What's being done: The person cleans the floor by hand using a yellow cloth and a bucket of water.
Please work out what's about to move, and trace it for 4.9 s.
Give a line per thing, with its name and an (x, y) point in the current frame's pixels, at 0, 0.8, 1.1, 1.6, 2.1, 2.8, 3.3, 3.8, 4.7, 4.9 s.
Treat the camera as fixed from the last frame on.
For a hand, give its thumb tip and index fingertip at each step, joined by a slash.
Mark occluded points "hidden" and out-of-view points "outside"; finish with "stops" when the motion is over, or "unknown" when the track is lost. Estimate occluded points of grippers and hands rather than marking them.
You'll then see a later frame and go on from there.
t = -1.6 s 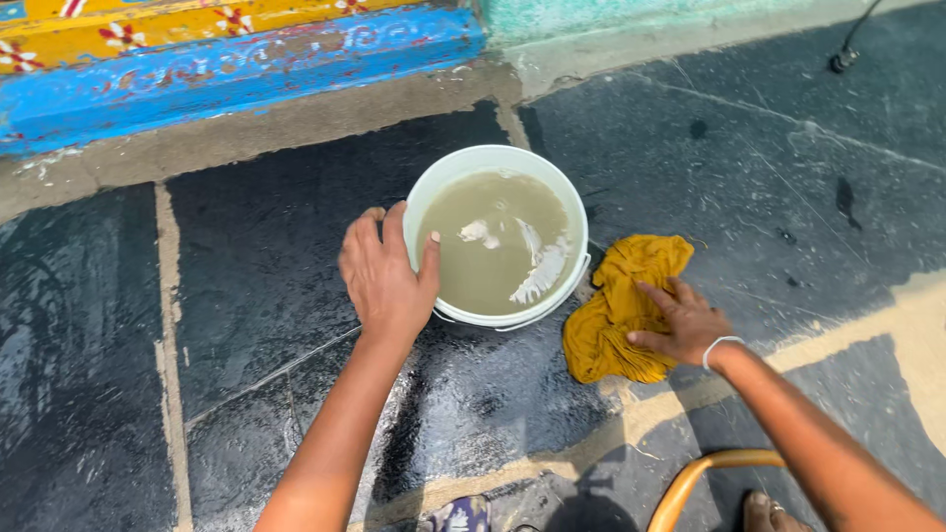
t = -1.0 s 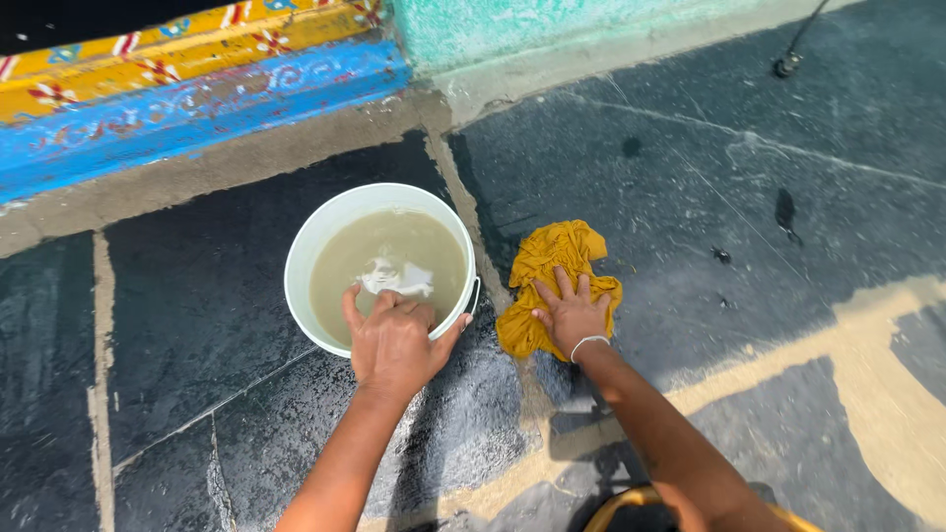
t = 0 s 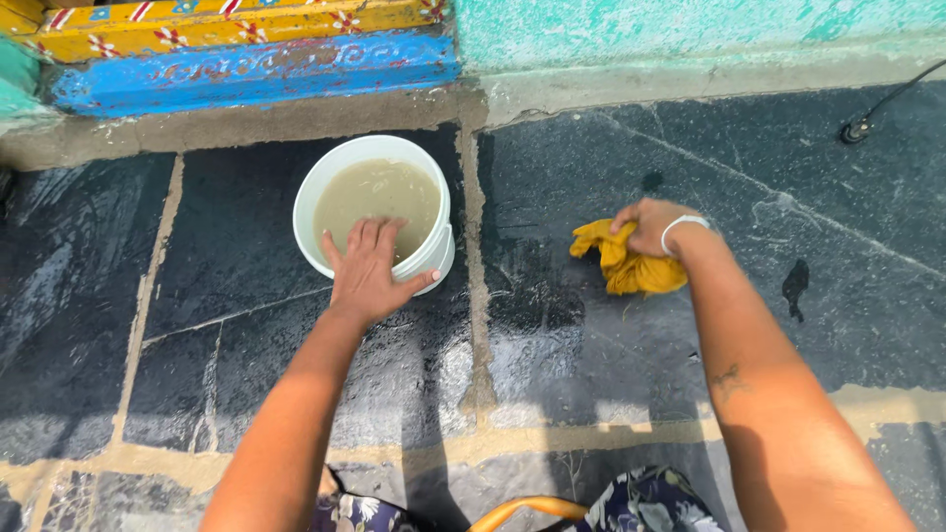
yellow cloth: (630, 259) (664, 189) (547, 169) (385, 205) (378, 133) (795, 139) (846, 204) (512, 126) (760, 120) (585, 153)
left hand: (435, 278)/(404, 223) (616, 240)/(618, 195) (556, 338)/(580, 309) (510, 333)/(531, 296) (531, 320)/(543, 304) (535, 294)/(523, 253) (537, 277)/(495, 202) stops
right hand: (634, 244)/(612, 230) (705, 184)/(691, 105) (571, 170)/(542, 101) (402, 236)/(367, 216) (392, 125)/(339, 86) (772, 167)/(794, 131) (783, 199)/(812, 178) (519, 158)/(492, 140) (717, 143)/(730, 101) (566, 192)/(561, 148)

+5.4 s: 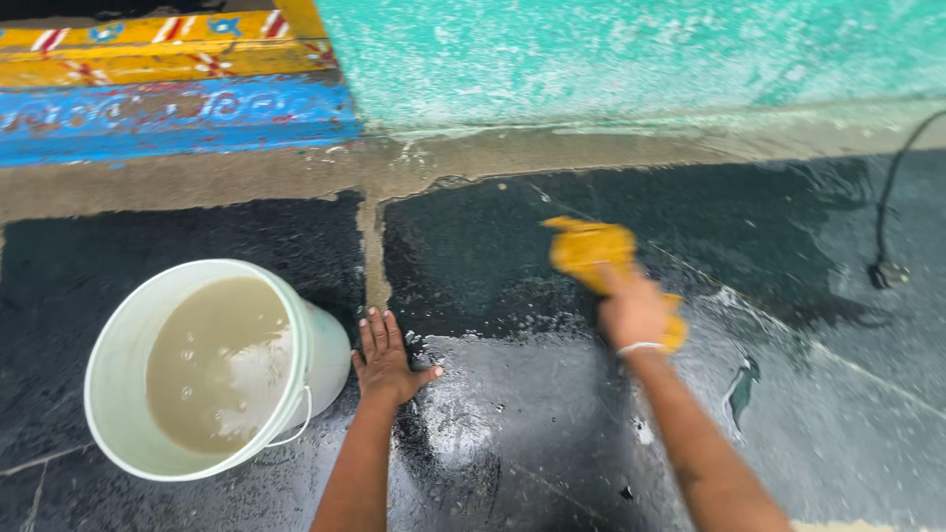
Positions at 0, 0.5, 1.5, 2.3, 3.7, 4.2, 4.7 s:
white plastic bucket: (211, 369) (211, 369) (211, 369) (211, 369) (211, 369) (209, 370) (194, 384)
yellow cloth: (609, 270) (777, 373) (858, 362) (671, 167) (578, 312) (468, 322) (172, 381)
left hand: (444, 375)/(383, 309) (442, 377)/(378, 318) (447, 407)/(377, 323) (447, 413)/(381, 326) (243, 426)/(243, 403) (247, 467)/(237, 445) (236, 482)/(232, 441)
right hand: (614, 309)/(606, 271) (719, 390)/(743, 356) (825, 365)/(866, 345) (644, 175)/(641, 145) (585, 347)/(574, 312) (476, 311)/(487, 248) (166, 342)/(157, 313)

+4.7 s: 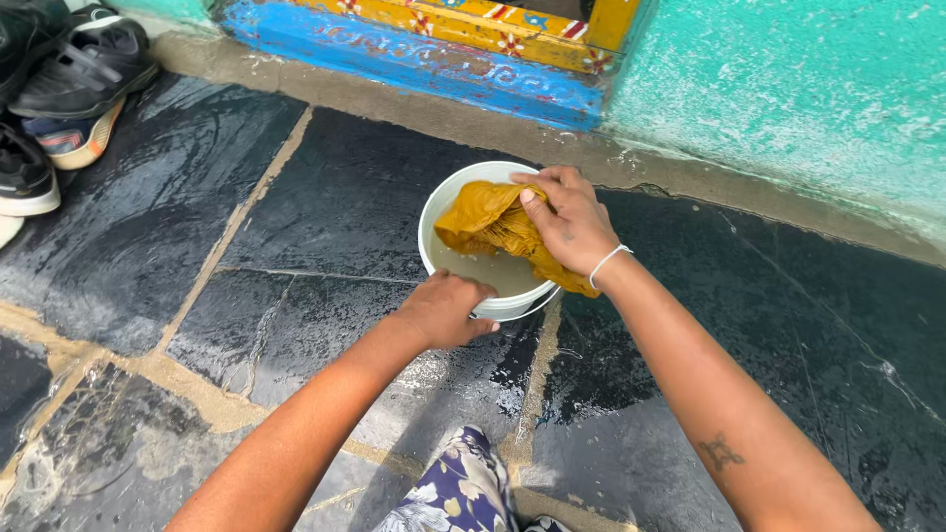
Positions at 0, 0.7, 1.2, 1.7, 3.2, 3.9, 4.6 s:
yellow cloth: (506, 229) hidden hidden (487, 254) (494, 265) (484, 241) (484, 254)
left hand: (493, 327)/(491, 299) (463, 272)/(474, 249) (465, 253)/(468, 247) (491, 215)/(486, 211) (490, 276)/(490, 251) (507, 197)/(494, 198) (508, 189)/(489, 177)
right hand: (527, 198)/(520, 178) (524, 286)/(530, 269) (522, 287)/(521, 279) (506, 240)/(503, 217) (510, 280)/(511, 259) (537, 218)/(525, 209) (520, 219)/(521, 205)

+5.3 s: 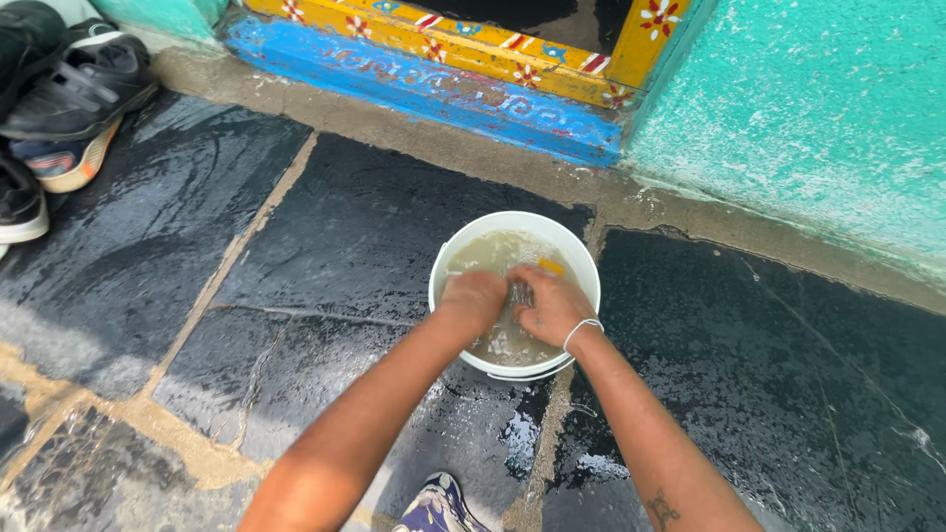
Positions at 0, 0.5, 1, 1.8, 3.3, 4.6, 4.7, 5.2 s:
white plastic bucket: (514, 294) (514, 294) (514, 294) (497, 299) (475, 348) stops
yellow cloth: (541, 273) (547, 216) (514, 273) (504, 308) (505, 342) (490, 323) (486, 329) (511, 345)
left hand: (490, 305)/(496, 289) (584, 102)/(585, 100) (507, 225)/(506, 220) (503, 378)/(480, 375) (511, 357)/(516, 266) (491, 324)/(495, 298) (486, 311)/(486, 284) (531, 388)/(549, 344)
right hand: (518, 309)/(510, 279) (491, 314)/(500, 263) (529, 287)/(537, 266) (518, 304)/(500, 282) (510, 355)/(496, 322) (474, 362)/(483, 268) (477, 357)/(485, 283) (486, 302)/(508, 280)

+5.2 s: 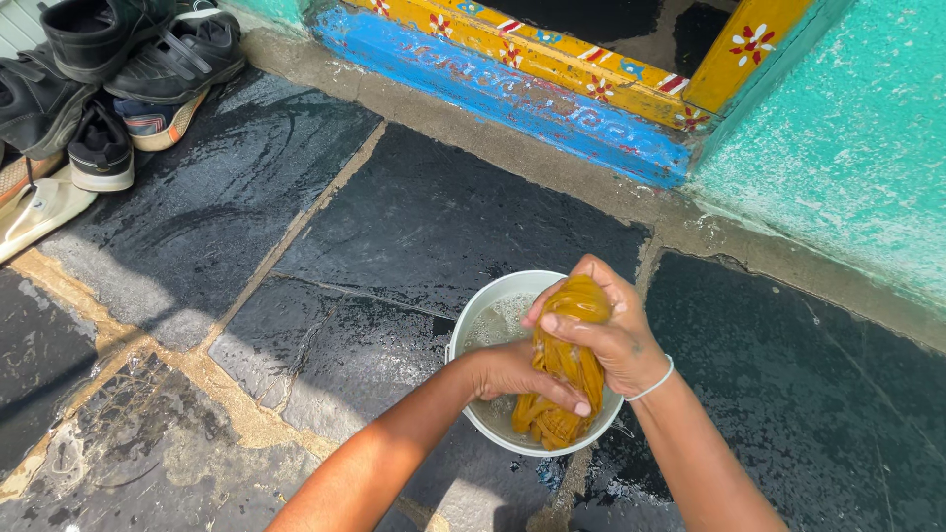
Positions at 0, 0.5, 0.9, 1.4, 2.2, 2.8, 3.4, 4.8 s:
yellow cloth: (563, 362) (539, 349) (547, 327) (557, 376) (541, 334) (564, 366) (547, 340) (547, 355)
left hand: (576, 408)/(594, 365) (566, 368)/(543, 348) (573, 368)/(543, 318) (568, 424)/(593, 394) (576, 349)/(547, 303) (577, 408)/(601, 394) (587, 343)/(577, 325) (567, 349)/(579, 364)
right hand: (550, 318)/(573, 298) (530, 300)/(549, 285) (525, 288)/(564, 276) (575, 293)/(562, 269) (535, 247)/(554, 253) (618, 284)/(567, 230) (527, 249)/(534, 257) (565, 409)/(552, 397)

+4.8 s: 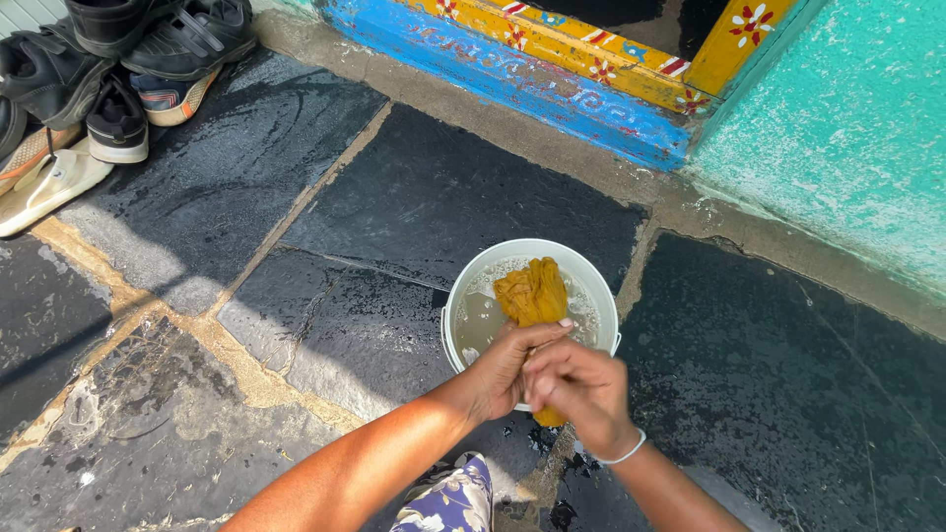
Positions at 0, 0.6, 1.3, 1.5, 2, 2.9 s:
yellow cloth: (538, 322) (549, 336) (543, 332) (540, 322) (530, 337) (535, 346)
left hand: (559, 317)/(571, 334) (572, 371)/(579, 357) (576, 348)/(533, 273) (580, 340)/(570, 286) (577, 346)/(574, 325) (574, 329)/(582, 341)
right hand: (552, 371)/(541, 360) (558, 281)/(562, 259) (537, 262)/(548, 263) (567, 238)/(560, 232) (529, 265)/(542, 276) (561, 270)/(540, 252)

